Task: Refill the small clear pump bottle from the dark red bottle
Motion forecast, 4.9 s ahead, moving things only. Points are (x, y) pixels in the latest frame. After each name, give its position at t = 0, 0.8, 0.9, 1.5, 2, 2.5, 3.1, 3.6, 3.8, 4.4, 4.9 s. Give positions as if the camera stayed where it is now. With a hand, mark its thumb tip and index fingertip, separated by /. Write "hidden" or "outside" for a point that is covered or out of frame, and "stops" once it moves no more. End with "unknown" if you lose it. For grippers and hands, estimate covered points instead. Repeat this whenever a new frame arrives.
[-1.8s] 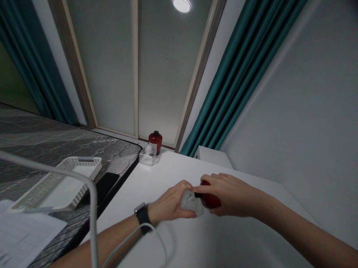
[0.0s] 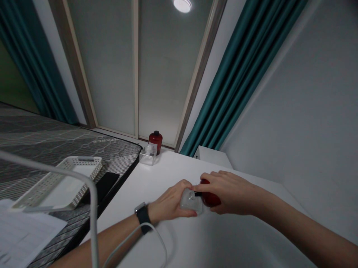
dark red bottle without cap: (210, 196) (209, 196) (209, 196) (209, 195) (208, 196) (209, 191) (221, 188) (203, 165) (198, 166) stops
white pump head with tube: hidden hidden hidden hidden hidden hidden (206, 199) (206, 199) (206, 199) (206, 199) (201, 189)
left hand: (195, 217)/(194, 189) (195, 217)/(193, 190) (195, 217)/(194, 190) (194, 217)/(193, 190) (194, 216)/(193, 190) (194, 214)/(192, 187) (192, 210)/(189, 187) (188, 209)/(188, 187) (190, 209)/(188, 188) (188, 211)/(191, 185) (186, 212)/(190, 189)
right hand: (212, 205)/(194, 194) (211, 206)/(194, 194) (212, 206)/(193, 193) (211, 206)/(194, 193) (212, 205)/(194, 194) (211, 204)/(192, 189) (215, 184)/(220, 160) (200, 165)/(209, 150) (194, 165)/(205, 150) (201, 165)/(213, 152) (208, 191)/(204, 188)

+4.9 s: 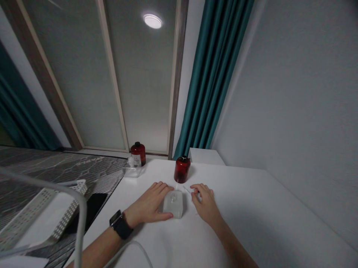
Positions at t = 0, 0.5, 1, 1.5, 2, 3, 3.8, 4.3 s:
white pump head with tube: (189, 192) (193, 197) (194, 197) (192, 198) (195, 191) (182, 195) (181, 197) (180, 198)
left hand: (172, 218)/(175, 194) (167, 211)/(169, 195) (167, 211)/(167, 196) (166, 211)/(168, 197) (167, 212)/(168, 198) (173, 215)/(176, 197) stops
right hand: (195, 193)/(191, 190) (192, 198)/(192, 197) (194, 197)/(194, 195) (198, 202)/(194, 200) (198, 193)/(196, 190) (184, 200)/(181, 185) (181, 204)/(184, 181) (182, 205)/(183, 183)

